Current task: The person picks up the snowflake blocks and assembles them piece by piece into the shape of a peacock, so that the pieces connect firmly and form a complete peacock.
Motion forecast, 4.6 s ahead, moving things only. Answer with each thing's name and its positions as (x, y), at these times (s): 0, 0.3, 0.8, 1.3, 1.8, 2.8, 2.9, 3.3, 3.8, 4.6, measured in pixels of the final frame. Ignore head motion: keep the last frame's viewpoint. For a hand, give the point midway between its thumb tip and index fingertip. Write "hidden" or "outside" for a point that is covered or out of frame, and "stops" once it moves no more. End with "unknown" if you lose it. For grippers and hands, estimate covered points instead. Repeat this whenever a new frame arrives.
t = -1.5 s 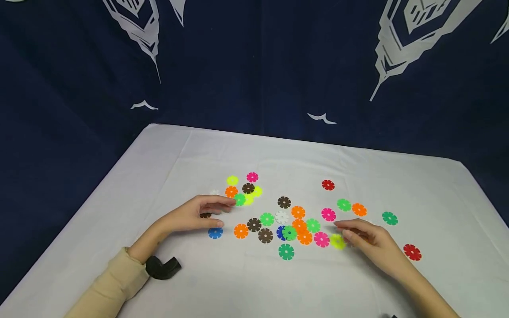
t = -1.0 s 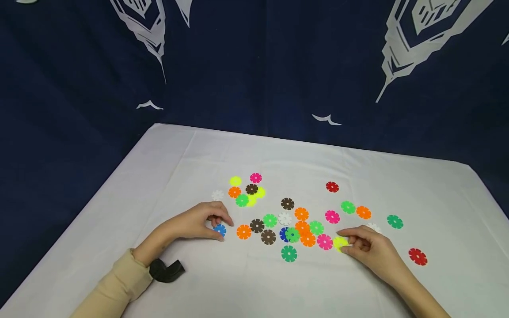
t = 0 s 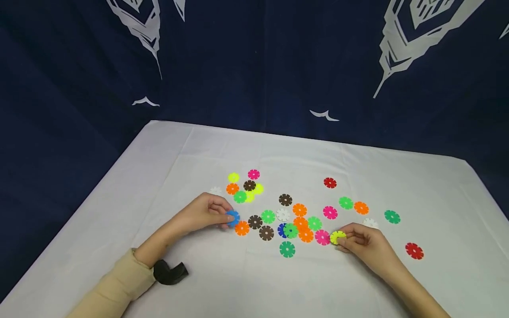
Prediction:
light blue snowflake block: (232, 218) (275, 249) (279, 249) (282, 247) (282, 247) (266, 226) (265, 225) (269, 232) (273, 245) (274, 247)
yellow snowflake block: (338, 237) (307, 255) (295, 252) (296, 248) (295, 247) (278, 225) (277, 224) (278, 236) (281, 253) (283, 255)
left hand: (241, 223) (282, 247) (285, 249) (287, 246) (287, 246) (270, 223) (270, 224) (275, 232) (278, 245) (280, 245)
right hand: (340, 240) (314, 255) (300, 257) (302, 254) (304, 253) (302, 245) (295, 249) (292, 249) (297, 245) (291, 249)

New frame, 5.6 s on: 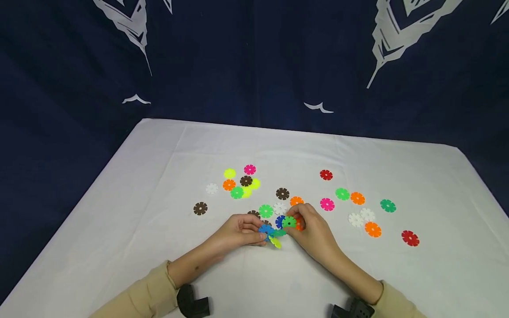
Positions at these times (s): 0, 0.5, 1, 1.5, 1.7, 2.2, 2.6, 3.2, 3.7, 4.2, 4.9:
yellow snowflake block: (275, 242) (267, 250) (266, 253) (265, 253) (264, 256) (266, 253) (270, 243) (271, 252) (270, 253) (268, 253) (264, 250)
teal green snowflake block: (278, 233) (277, 248) (275, 252) (275, 253) (274, 256) (276, 250) (278, 237) (280, 246) (279, 248) (278, 248) (274, 246)
light green snowflake block: (289, 222) (284, 224) (279, 230) (277, 232) (276, 234) (275, 230) (269, 220) (273, 228) stops
pink snowflake block: (319, 225) (319, 225) (319, 225) (319, 225) (319, 225) (319, 226) (319, 226) (284, 231) (281, 235) (278, 235) (275, 234)
right hand: (291, 224) (288, 225) (284, 231) (283, 233) (281, 235) (290, 223) (319, 226) (291, 234) (287, 237) (285, 237) (297, 225)

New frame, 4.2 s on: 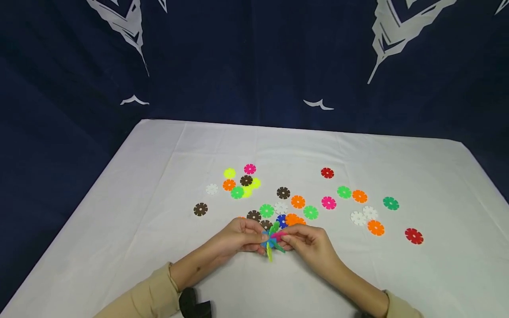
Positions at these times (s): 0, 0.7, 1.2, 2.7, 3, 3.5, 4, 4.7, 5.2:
light blue snowflake block: (270, 239) (266, 237) (269, 250) (271, 254) (270, 254) (271, 266) (271, 260) (271, 239) (274, 179)
yellow snowflake block: (270, 254) (265, 250) (265, 264) (262, 269) (262, 269) (261, 277) (261, 271) (268, 251) (277, 190)
teal green snowflake block: (280, 248) (276, 247) (275, 265) (272, 271) (272, 271) (271, 282) (271, 276) (279, 250) (284, 184)
light green snowflake block: (274, 229) (272, 227) (279, 244) (280, 252) (280, 252) (284, 264) (284, 257) (280, 229) (279, 169)
pink snowflake block: (279, 236) (276, 235) (280, 255) (282, 264) (281, 264) (281, 276) (281, 270) (284, 239) (285, 175)
orange snowflake block: (292, 219) (297, 221) (288, 226) (278, 240) (277, 240) (275, 253) (277, 247) (271, 224) (270, 168)
left hand: (273, 239) (270, 237) (273, 248) (274, 252) (274, 253) (275, 259) (276, 255) (273, 235) (275, 177)
right hand: (286, 237) (298, 224) (294, 223) (285, 236) (284, 237) (283, 248) (286, 242) (305, 214) (302, 230)

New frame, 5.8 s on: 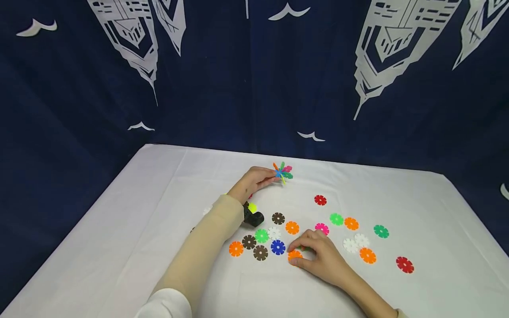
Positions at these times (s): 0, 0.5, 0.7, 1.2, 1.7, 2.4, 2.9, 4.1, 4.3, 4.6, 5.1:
orange snowflake block: (295, 257) (295, 257) (295, 257) (297, 254) (296, 251) (285, 254) (284, 253) (272, 251) (272, 250) (273, 250) (276, 267)
pink snowflake block: (246, 191) (246, 191) (246, 191) (243, 195) (264, 247) (270, 255) (270, 256) (262, 252) (262, 249) (262, 250) (266, 260)
light green snowflake block: (301, 236) (301, 236) (301, 236) (301, 236) (301, 236) (301, 236) (301, 236) (300, 243) (301, 244) (300, 242) (282, 254)
left hand: (282, 174) (267, 178) (250, 191) (246, 194) (270, 244) (276, 252) (277, 253) (270, 248) (270, 247) (271, 251) (272, 258)
right hand: (294, 256) (295, 259) (295, 258) (298, 257) (297, 249) (291, 253) (289, 253) (304, 245) (305, 245) (306, 242) (291, 253)

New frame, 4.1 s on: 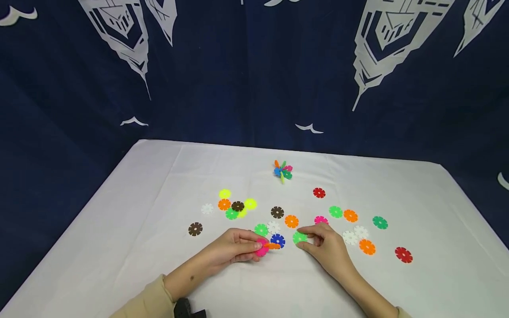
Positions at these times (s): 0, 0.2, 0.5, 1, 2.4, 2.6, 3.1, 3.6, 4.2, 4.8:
orange snowflake block: (272, 246) (272, 245) (273, 245) (276, 262) (254, 256) (260, 254) (263, 257) (263, 259) (256, 194) (248, 173)
pink snowflake block: (262, 247) (262, 245) (262, 246) (266, 255) (253, 246) (256, 244) (258, 246) (259, 247) (248, 190) (241, 174)
light green snowflake block: (300, 238) (301, 238) (300, 237) (282, 249) (262, 251) (267, 247) (270, 250) (270, 253) (258, 186) (247, 167)
orange snowflake block: (291, 222) (291, 222) (291, 222) (291, 222) (291, 222) (291, 221) (290, 228) (293, 232) stops
left hand: (270, 244) (269, 243) (271, 246) (272, 254) (265, 241) (265, 242) (264, 247) (264, 247) (252, 190) (241, 173)
right hand: (304, 240) (305, 240) (306, 236) (291, 248) (296, 228) (298, 222) (294, 226) (293, 234) stops

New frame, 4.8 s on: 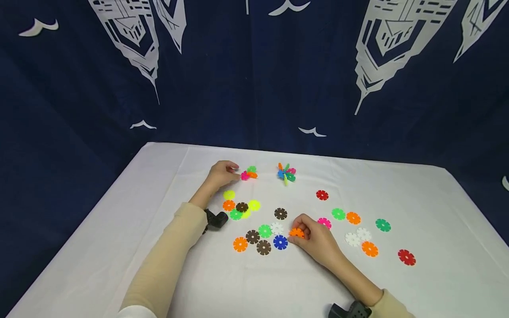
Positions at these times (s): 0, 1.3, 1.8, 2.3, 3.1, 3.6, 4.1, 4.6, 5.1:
orange snowflake block: (297, 233) (287, 235) (286, 236) (286, 236) (282, 239) (265, 213) (270, 231) (273, 246) (274, 247)
yellow snowflake block: (229, 195) (273, 239) (274, 242) (273, 242) (272, 244) (257, 219) (260, 228) (266, 237) (266, 238)
dark brown snowflake block: (281, 214) (281, 214) (281, 214) (281, 214) (281, 214) (281, 214) (285, 218) (280, 235) (279, 235)
left hand: (245, 174) (277, 240) (280, 242) (279, 241) (280, 241) (262, 218) (265, 229) (271, 236) (272, 237)
right hand: (296, 235) (293, 237) (291, 238) (290, 238) (285, 242) (289, 215) (288, 220) (286, 236) (282, 237)

